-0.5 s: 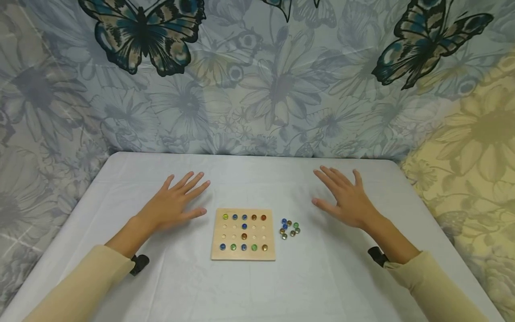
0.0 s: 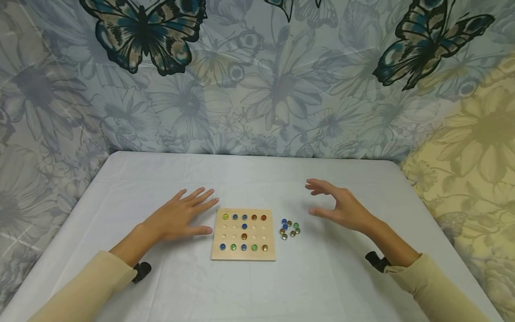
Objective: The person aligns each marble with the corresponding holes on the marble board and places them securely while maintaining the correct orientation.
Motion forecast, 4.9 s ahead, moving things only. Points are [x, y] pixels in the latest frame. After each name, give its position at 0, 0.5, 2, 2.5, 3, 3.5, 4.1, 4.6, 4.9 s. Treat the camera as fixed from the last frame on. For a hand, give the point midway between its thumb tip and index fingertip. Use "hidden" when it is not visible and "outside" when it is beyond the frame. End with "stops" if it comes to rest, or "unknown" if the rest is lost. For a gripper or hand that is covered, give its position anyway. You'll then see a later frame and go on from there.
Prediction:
pale olive glass marble: [298, 231] [298, 231] [298, 231] [299, 232] [296, 228] [284, 228] [266, 235] stops
left hand: [222, 215] [226, 225] [226, 234] [225, 234] unknown
right hand: [315, 198] [310, 213] [305, 228] [304, 231] [301, 229] [288, 227] [271, 233] [270, 235] [275, 224]

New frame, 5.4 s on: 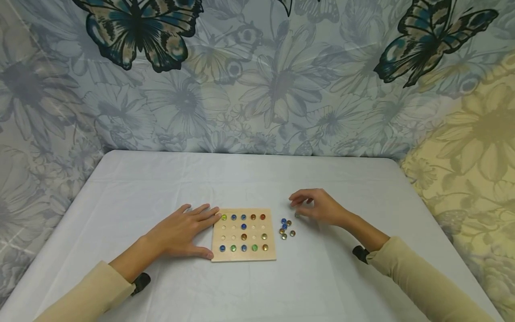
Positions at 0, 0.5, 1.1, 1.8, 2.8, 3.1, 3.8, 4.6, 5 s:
green glass marble: [298, 214] [297, 213] [294, 213] [277, 216] [263, 226] stops
right hand: [299, 208] [301, 213] [298, 212] [281, 215] [267, 226] [273, 220] [293, 219] [293, 220] [289, 216]

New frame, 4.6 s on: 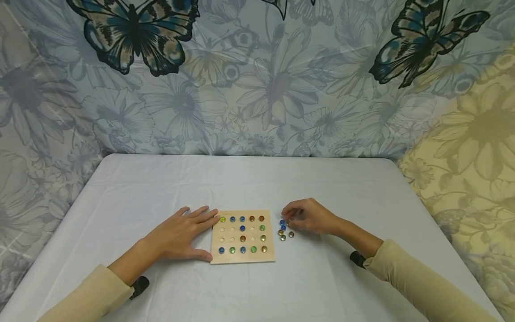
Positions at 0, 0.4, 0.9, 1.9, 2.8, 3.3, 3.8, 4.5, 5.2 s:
amber glass marble: [287, 223] [283, 218] [268, 219] [253, 227] stops
right hand: [292, 221] [288, 217] [273, 218] [257, 227] [270, 217] [292, 221] [296, 230] [296, 234] [292, 228]

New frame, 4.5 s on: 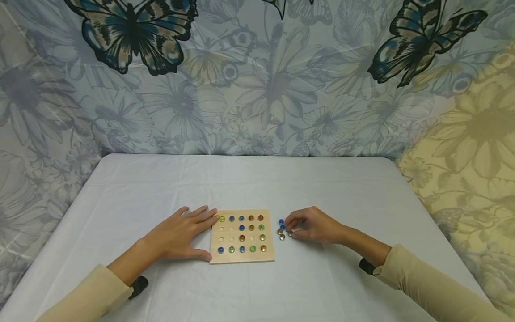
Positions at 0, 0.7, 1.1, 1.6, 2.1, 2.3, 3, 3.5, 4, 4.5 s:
bronze glass marble: [290, 234] [286, 227] [276, 229] [260, 231] [252, 237] stops
right hand: [295, 233] [291, 227] [280, 228] [265, 232] [257, 236] [257, 237] [268, 220] [285, 217] stops

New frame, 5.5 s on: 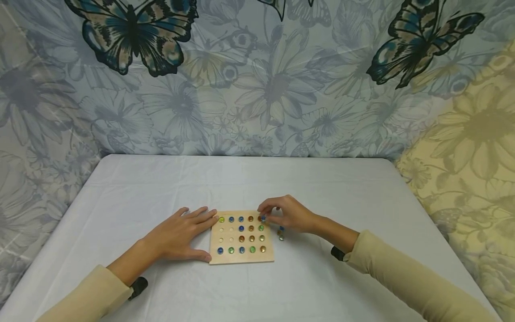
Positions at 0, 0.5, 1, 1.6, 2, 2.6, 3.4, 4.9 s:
blue glass marble: [263, 217] [250, 221] [237, 225] [231, 228] stops
blue glass marble: [282, 228] hidden hidden hidden hidden hidden [281, 227] [256, 226]
right hand: [267, 218] [254, 221] [241, 225] [234, 228] [234, 228] [254, 215] [285, 223] [260, 226]

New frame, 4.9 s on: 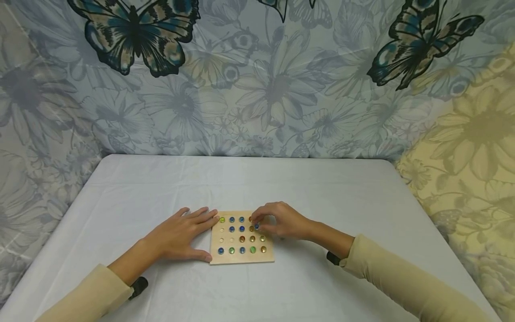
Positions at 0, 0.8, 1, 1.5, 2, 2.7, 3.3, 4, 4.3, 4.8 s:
blue glass marble: [257, 226] [233, 237] stops
right hand: [261, 226] [236, 237] [233, 239] [238, 234] [263, 223] [282, 228] [285, 232] [284, 232] [283, 231] [278, 227]

